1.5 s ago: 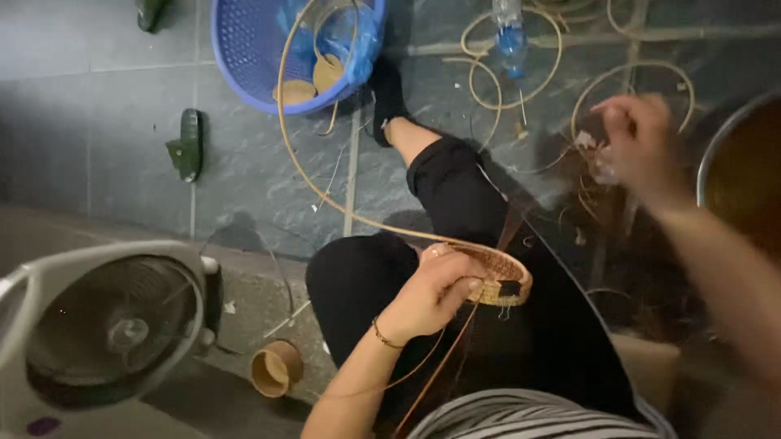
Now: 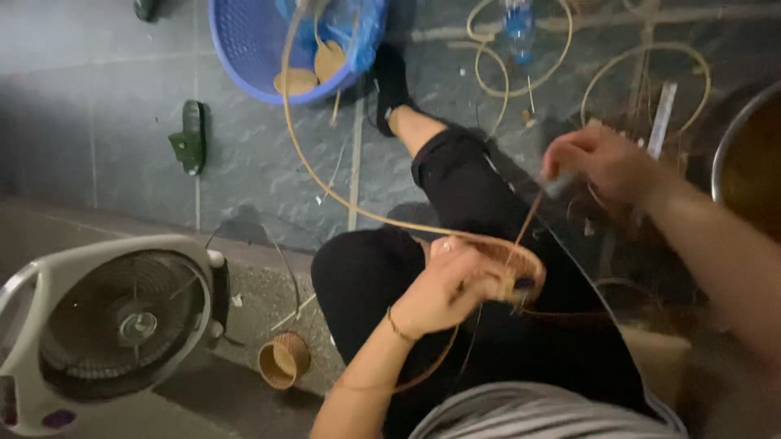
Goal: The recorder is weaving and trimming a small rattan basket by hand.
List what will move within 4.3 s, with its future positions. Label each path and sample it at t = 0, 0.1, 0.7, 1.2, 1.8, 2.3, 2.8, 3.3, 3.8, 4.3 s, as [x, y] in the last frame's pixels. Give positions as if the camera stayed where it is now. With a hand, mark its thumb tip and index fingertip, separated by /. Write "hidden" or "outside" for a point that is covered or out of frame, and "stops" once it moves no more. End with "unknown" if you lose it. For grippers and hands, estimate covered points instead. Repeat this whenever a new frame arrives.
small unfinished rattan basket: [505, 270] [504, 265] [490, 271] [501, 279] [507, 311] [521, 325] [524, 320] [526, 338] [522, 343] [523, 348]
black binder clip: [524, 283] [520, 276] [511, 285] [513, 289] [535, 269] [530, 296] [529, 298] [529, 300] [524, 304] [519, 309]
thin brown weaving strand: [528, 219] [542, 225] [488, 351] [458, 368] [413, 252] [513, 211] [513, 190] [539, 200] [538, 201] [543, 196]
long thick rattan cane: [307, 168] [308, 168] [303, 162] [296, 189] [354, 198] [372, 194] [360, 203] [361, 223] [360, 228] [356, 218]
left hand: [489, 286]/[503, 276] [494, 285]/[501, 274] [499, 307]/[502, 275] [498, 308]/[489, 287] [453, 278]/[460, 287] [527, 370]/[486, 318] [527, 352]/[505, 302] [528, 374]/[517, 308] [523, 374]/[520, 324] [522, 380]/[529, 345]
right hand: [540, 170]/[542, 189] [562, 182]/[550, 199] [512, 263]/[511, 260] [507, 264]/[491, 268] [551, 277]/[535, 271] [542, 309]/[534, 295] [536, 269]/[525, 264] [541, 306]/[525, 299] [534, 312]/[517, 302] [530, 318]/[512, 303]

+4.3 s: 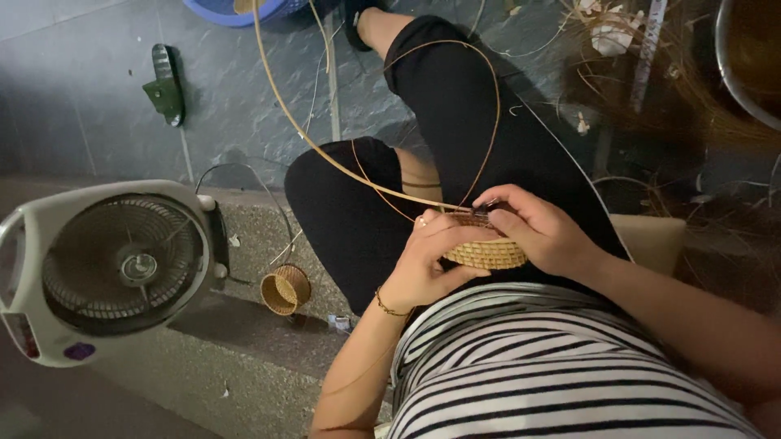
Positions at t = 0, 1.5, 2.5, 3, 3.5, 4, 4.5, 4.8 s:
small unfinished rattan basket: [487, 246] [486, 239] [470, 247] [465, 202] [459, 199] [466, 203] [477, 210] [467, 203]
black binder clip: [484, 211] hidden hidden hidden hidden hidden hidden [496, 188]
thin brown weaving strand: [494, 79] [494, 151] [394, 318] [476, 134] [447, 158] [503, 152] [481, 102] [555, 257]
long thick rattan cane: [299, 129] [304, 138] [267, 131] [255, 102] [270, 115] [278, 116] [266, 103] [258, 94]
left hand: [486, 276]/[488, 238] [418, 221]/[426, 217] [456, 243]/[454, 239] [445, 201]/[448, 199] [452, 200]/[459, 193] [433, 191]/[456, 196] [443, 201]/[451, 197] [442, 200]/[446, 196]
right hand: [495, 218]/[478, 207] [542, 262]/[515, 231] [473, 235]/[473, 235] [588, 58]/[579, 56] [477, 231]/[484, 221] [518, 120]/[518, 141] [476, 178]/[470, 186] [466, 166]/[454, 169]

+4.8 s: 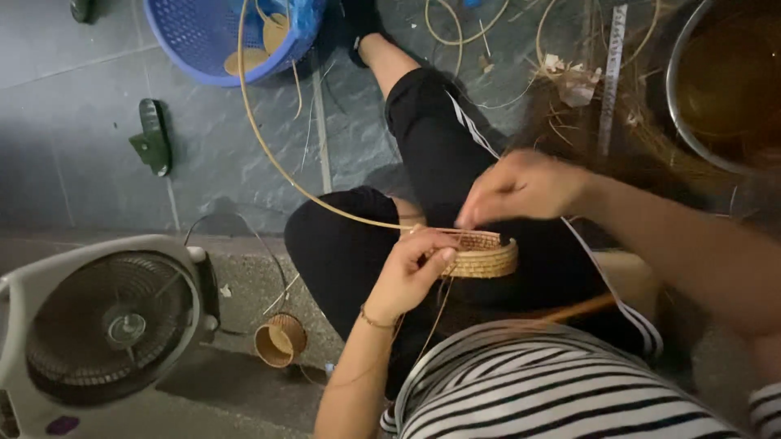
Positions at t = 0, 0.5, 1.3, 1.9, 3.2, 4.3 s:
small unfinished rattan basket: [476, 255] [483, 256] [464, 251] [489, 266] [485, 245] [483, 260]
thin brown weaving strand: [567, 312] [464, 206] [485, 207] [488, 305] [472, 190] [481, 225]
long thick rattan cane: [269, 156] [279, 161] [285, 174] [288, 170] [287, 167] [283, 166]
left hand: [452, 253]/[455, 247] [456, 264]/[456, 261] [467, 245]/[469, 242] [462, 267]/[469, 263] [461, 247]/[470, 240] [457, 255]/[464, 254]
right hand: [475, 221]/[462, 222] [498, 185]/[498, 186] [491, 278]/[490, 274] [498, 226]/[484, 226] [519, 168]/[506, 160] [497, 197]/[485, 210]

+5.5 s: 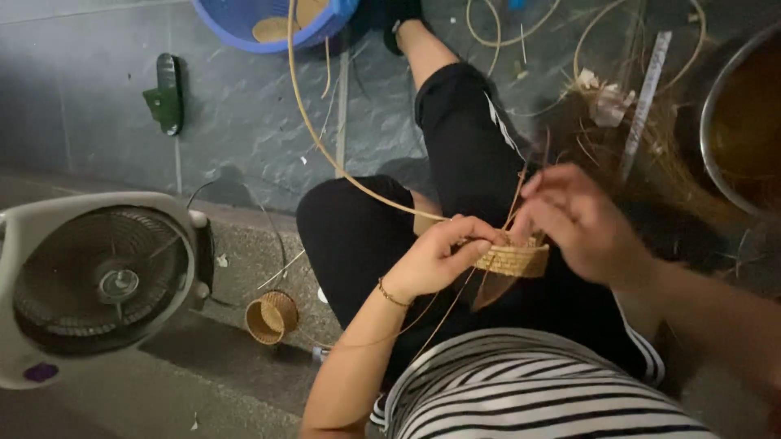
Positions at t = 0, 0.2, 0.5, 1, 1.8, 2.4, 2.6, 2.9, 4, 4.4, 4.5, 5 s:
small unfinished rattan basket: [510, 256] [503, 257] [497, 254] [506, 253] [509, 260] [512, 263] [509, 256] [511, 259] [510, 267] [504, 242] [500, 241] [515, 252]
thin brown weaving strand: [515, 201] [512, 205] [515, 192] [514, 205] [567, 218] [462, 311] [510, 175] [504, 214] [542, 211] [536, 192] [552, 304] [496, 301]
long thick rattan cane: [317, 143] [317, 142] [319, 146] [320, 144] [309, 142] [306, 125] [302, 123] [315, 149] [342, 174] [335, 167] [328, 160] [336, 158]
left hand: [489, 243]/[499, 238] [489, 245]/[500, 237] [491, 245]/[500, 240] [495, 248]/[503, 240] [485, 256]/[493, 253] [481, 260]/[478, 258] [478, 256]/[477, 253] [488, 249]/[496, 243] [489, 252]/[497, 246] [488, 234]/[495, 228] [483, 237]/[492, 232] [489, 254]/[492, 251]
right hand: [541, 195]/[530, 185] [525, 237]/[523, 234] [517, 274]/[522, 258] [525, 286]/[531, 274] [515, 196]/[510, 202] [510, 239]/[504, 237] [512, 221]/[511, 220] [541, 182]/[530, 172] [551, 193]/[540, 202] [584, 121]/[572, 142] [529, 199]/[518, 199] [559, 158]/[559, 161]

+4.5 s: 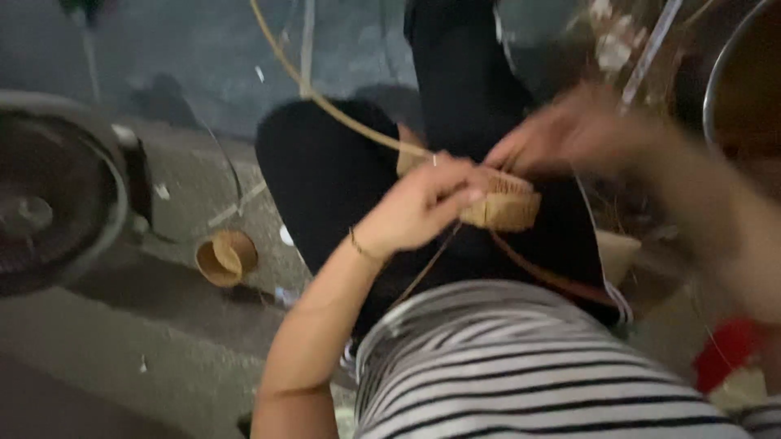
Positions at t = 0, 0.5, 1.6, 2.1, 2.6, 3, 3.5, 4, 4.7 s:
small unfinished rattan basket: [500, 202] [509, 216] [496, 198] [515, 222] [513, 213] [514, 208] [514, 210] [506, 213] [505, 211]
thin brown weaving strand: [537, 271] [477, 267] [530, 147] [543, 147] [512, 188] [535, 139] [518, 170] [480, 267] [514, 258]
long thick rattan cane: [311, 93] [319, 93] [311, 86] [308, 83] [301, 82] [313, 93] [306, 84] [292, 69] [302, 85]
left hand: [483, 197]/[492, 193] [482, 217]/[484, 214] [499, 182]/[506, 182] [489, 211]/[500, 208] [489, 197]/[497, 191] [493, 178]/[503, 189] [494, 197]/[502, 194] [487, 202]/[489, 200] [483, 201]/[494, 197]
right hand: [527, 161]/[512, 161] [560, 121]/[557, 124] [521, 228]/[524, 212] [554, 141]/[548, 145] [534, 163]/[522, 172] [585, 43]/[571, 86] [524, 135]/[525, 157] [517, 177]/[510, 176] [510, 156]/[507, 164]

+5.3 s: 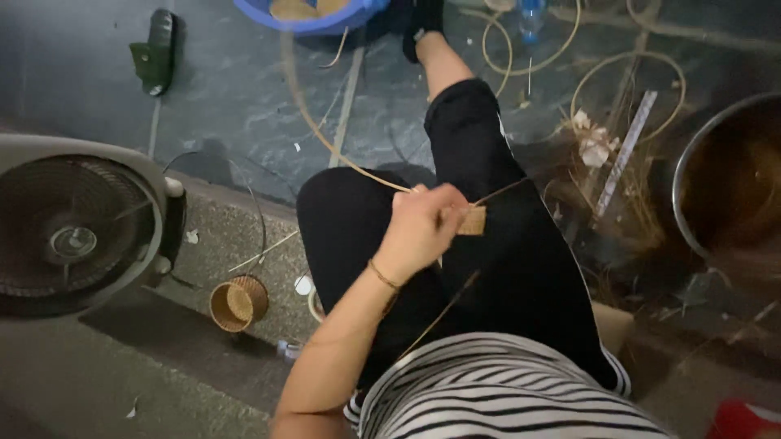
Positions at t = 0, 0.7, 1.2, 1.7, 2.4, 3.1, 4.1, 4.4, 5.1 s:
small unfinished rattan basket: [464, 219] [462, 223] [448, 216] [448, 216] [448, 216] [448, 216] [515, 248] [510, 249] [511, 226]
thin brown weaving strand: [501, 245] [477, 145] [475, 143] [474, 174] [478, 178] [498, 155] [530, 195] [542, 299] [513, 188]
long thick rattan cane: [312, 127] [353, 130] [362, 140] [362, 140] [362, 140] [362, 140] [362, 124] [353, 123] [349, 110]
left hand: [467, 211]/[464, 209] [450, 215]/[447, 198] [475, 247]/[476, 238] [482, 246]/[483, 237] [479, 265]/[488, 247] [452, 333]/[452, 332] [499, 232]/[505, 228] [491, 243]/[499, 239] [486, 214]/[497, 211]

